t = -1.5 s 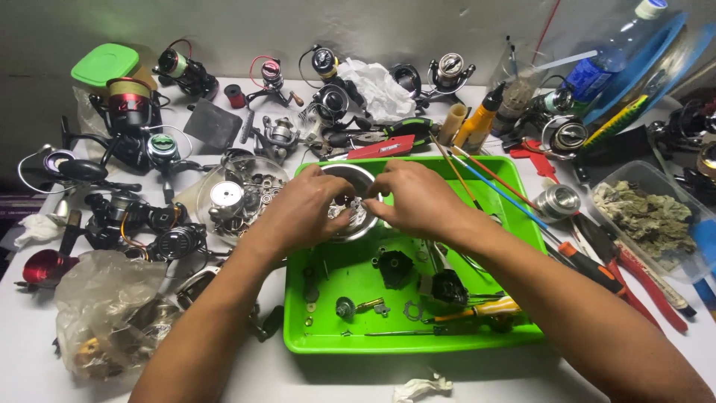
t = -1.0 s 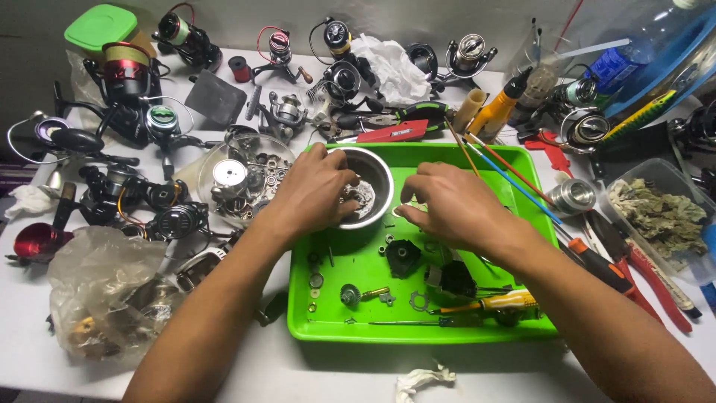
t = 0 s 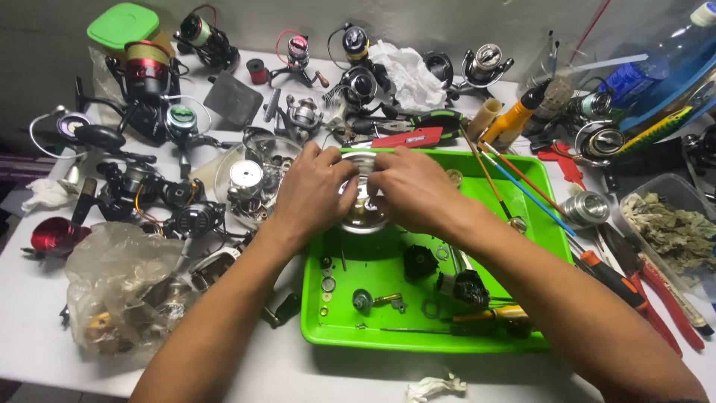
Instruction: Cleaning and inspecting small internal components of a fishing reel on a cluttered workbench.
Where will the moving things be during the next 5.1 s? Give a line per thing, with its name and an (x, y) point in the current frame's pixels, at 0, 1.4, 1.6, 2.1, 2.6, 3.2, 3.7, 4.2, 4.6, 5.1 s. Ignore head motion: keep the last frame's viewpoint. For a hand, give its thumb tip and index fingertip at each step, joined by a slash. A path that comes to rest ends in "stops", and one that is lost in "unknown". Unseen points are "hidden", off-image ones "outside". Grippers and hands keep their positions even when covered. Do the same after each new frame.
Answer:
small round metal bearing: hidden hidden hidden hidden (368, 181) (363, 172) (359, 157) (364, 169) (358, 158) (367, 169)
left hand: (356, 179)/(351, 174) (345, 172)/(343, 166) (345, 172)/(342, 167) (351, 186)/(349, 178) (367, 188)/(367, 178) (367, 178)/(366, 174) (369, 166)/(367, 164) (377, 176)/(375, 172) (368, 164)/(366, 164) (381, 176)/(380, 170)
right hand: (380, 201)/(382, 196) (371, 211)/(365, 188) (370, 210)/(364, 190) (372, 201)/(371, 193) (377, 183)/(381, 180) (367, 181)/(364, 161) (372, 199)/(360, 144) (367, 208)/(351, 149) (372, 208)/(359, 144) (365, 211)/(350, 146)

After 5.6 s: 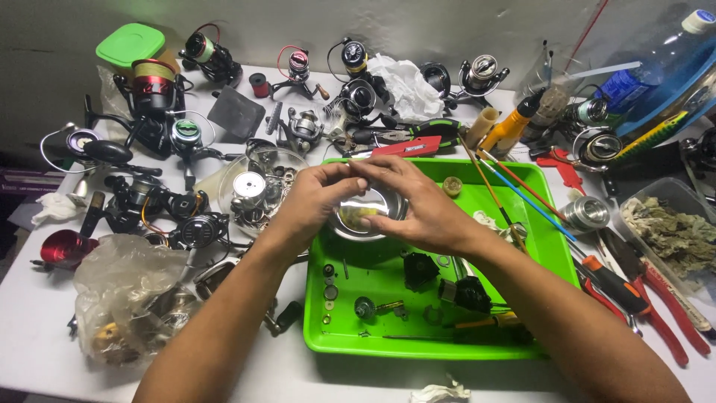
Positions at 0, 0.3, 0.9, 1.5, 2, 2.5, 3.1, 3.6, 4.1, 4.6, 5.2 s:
small round metal bearing: (362, 178) (359, 169) (374, 184) (376, 182) (375, 183) (377, 179) stops
right hand: (365, 220)/(351, 159) (377, 209)/(366, 163) (379, 184)/(375, 174) (383, 190)/(379, 183) (377, 197)/(374, 174) (379, 190)/(374, 169) (383, 189)/(375, 169) stops

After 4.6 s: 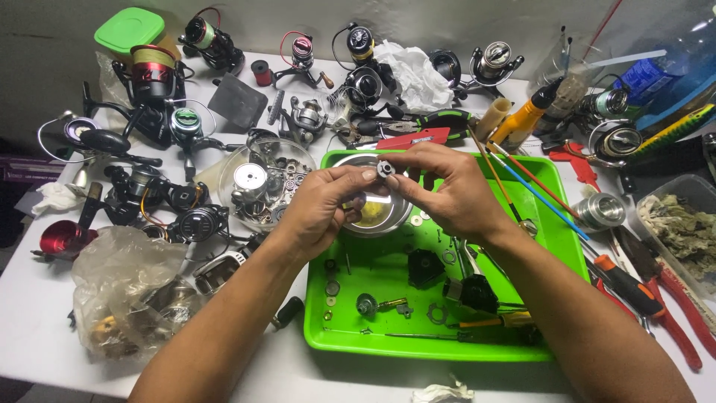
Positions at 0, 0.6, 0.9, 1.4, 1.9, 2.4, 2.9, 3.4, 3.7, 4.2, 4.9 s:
small round metal bearing: (385, 169) (384, 172) (385, 173) (386, 176) (388, 176) (389, 177) (386, 175) (388, 175) (387, 171) (388, 179) (392, 188)
left hand: (373, 171)/(382, 173) (378, 176)/(381, 170) (382, 182)/(382, 169) (384, 185)/(384, 173) (386, 182)/(385, 170) (383, 183)/(382, 171) (393, 188)/(385, 168) (383, 181)/(384, 172) (384, 181)/(381, 170) (385, 186)/(384, 178) (388, 187)/(379, 175)
right hand: (387, 180)/(380, 154) (391, 182)/(379, 157) (394, 182)/(381, 159) (399, 186)/(385, 165) (398, 185)/(382, 165) (402, 182)/(383, 159) (393, 185)/(382, 164) (398, 178)/(389, 168) (394, 177)/(388, 162) (394, 183)/(386, 169) (391, 193)/(389, 182)

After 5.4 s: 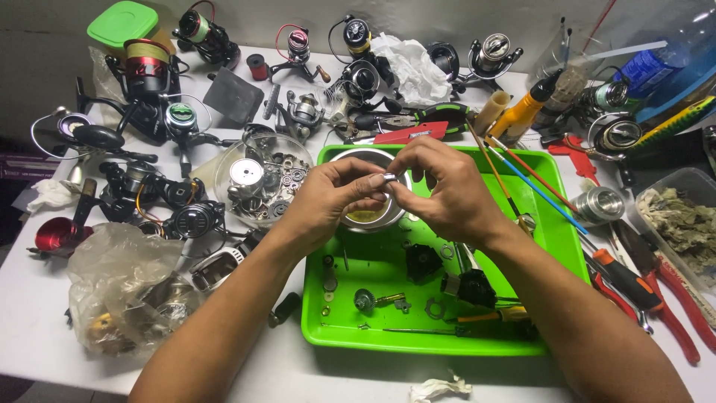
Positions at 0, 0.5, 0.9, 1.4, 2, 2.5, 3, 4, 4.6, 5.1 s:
left hand: (383, 178)/(385, 171) (383, 178)/(380, 162) (387, 183)/(378, 161) (380, 176)/(374, 158) (383, 181)/(366, 164) (380, 178)/(362, 160) (374, 174)/(362, 156) stops

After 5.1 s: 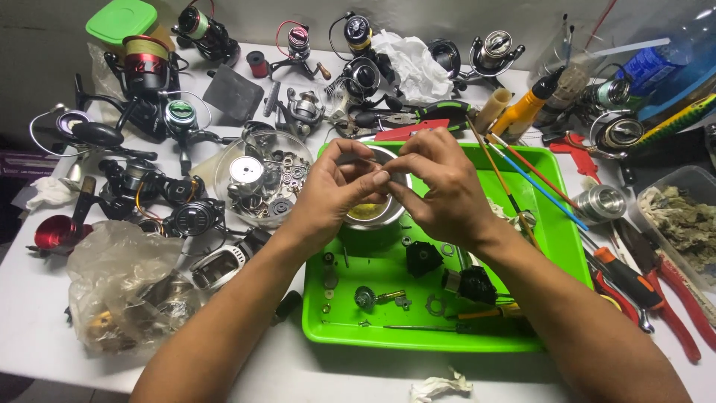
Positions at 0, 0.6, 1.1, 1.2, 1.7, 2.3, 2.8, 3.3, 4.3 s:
left hand: (381, 175)/(368, 153) (381, 173)/(358, 154) (352, 152)/(339, 143) (350, 150)/(338, 142) (349, 151)/(340, 146) (344, 146)/(337, 143) (342, 146)/(337, 144) (344, 147)/(339, 146) (359, 165)/(352, 149)
right hand: (385, 181)/(387, 172) (385, 181)/(386, 168) (368, 195)/(371, 189) (370, 184)/(374, 177) (370, 187)/(371, 187) (378, 185)/(376, 179) (374, 202)/(372, 189) (377, 197)/(374, 185) (373, 185)/(382, 169)

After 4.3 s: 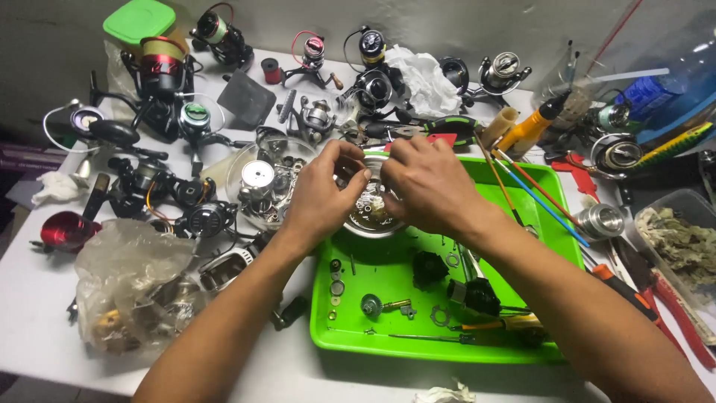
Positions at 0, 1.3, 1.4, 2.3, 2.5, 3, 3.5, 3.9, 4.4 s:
left hand: (371, 174)/(365, 158) (358, 166)/(350, 147) (361, 169)/(354, 155) (351, 167)/(342, 143) (350, 165)/(341, 144) (351, 168)/(345, 150) (362, 180)/(362, 161) stops
right hand: (383, 194)/(393, 178) (376, 185)/(385, 174) (375, 190)/(386, 179) (367, 207)/(367, 195) (369, 212)/(370, 200) (383, 186)/(388, 178) (384, 184)/(389, 177) (381, 197)/(390, 189) (387, 193)/(392, 188)

